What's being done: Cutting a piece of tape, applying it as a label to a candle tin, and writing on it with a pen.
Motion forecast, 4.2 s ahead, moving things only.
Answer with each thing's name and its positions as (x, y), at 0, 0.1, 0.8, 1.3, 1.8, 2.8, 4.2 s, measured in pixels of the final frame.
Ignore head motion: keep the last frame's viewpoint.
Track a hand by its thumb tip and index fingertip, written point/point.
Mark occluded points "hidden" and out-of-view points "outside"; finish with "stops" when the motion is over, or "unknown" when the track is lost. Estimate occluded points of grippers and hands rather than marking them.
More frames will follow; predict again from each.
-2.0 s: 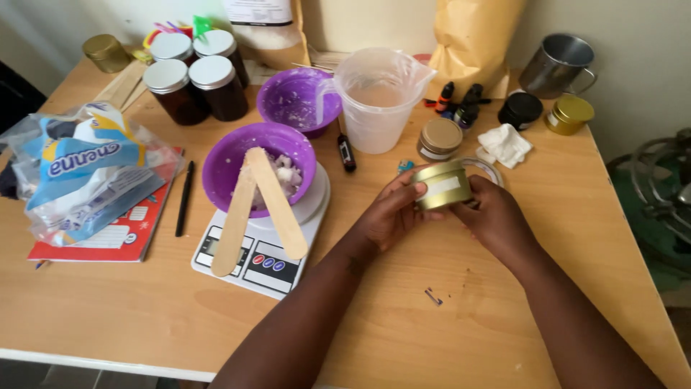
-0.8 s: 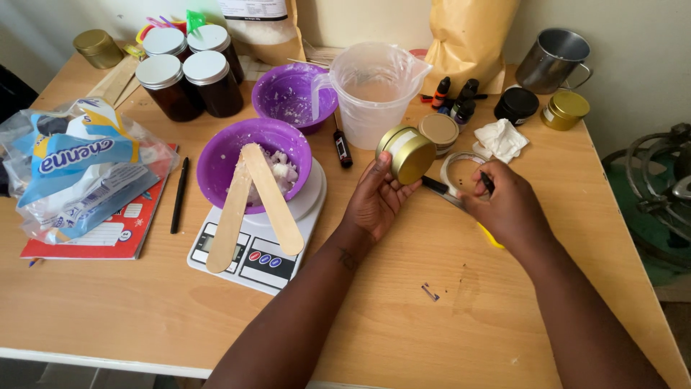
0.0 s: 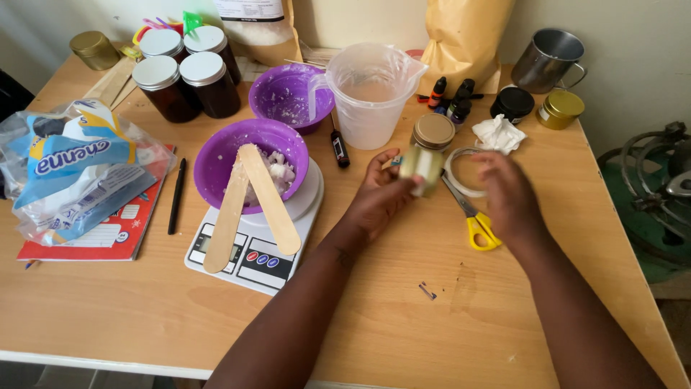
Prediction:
gold candle tin with white tape label: (421, 170) (431, 182) (426, 193) (441, 190) (432, 195) (423, 182) (418, 185)
black pen with white end: (509, 181) (513, 181) (511, 171) (496, 174) (468, 197) (534, 191) (478, 217)
left hand: (419, 180)/(400, 152) (430, 196)/(410, 152) (441, 193)/(427, 191) (451, 219)/(432, 176) (443, 227)/(429, 182) (443, 210)/(431, 160) (422, 196)/(420, 165)
right hand: (488, 176)/(474, 174) (520, 165)/(493, 153) (530, 149)/(519, 134) (482, 164)/(499, 136) (446, 181)/(442, 163) (500, 177)/(499, 166) (425, 202)/(428, 197)

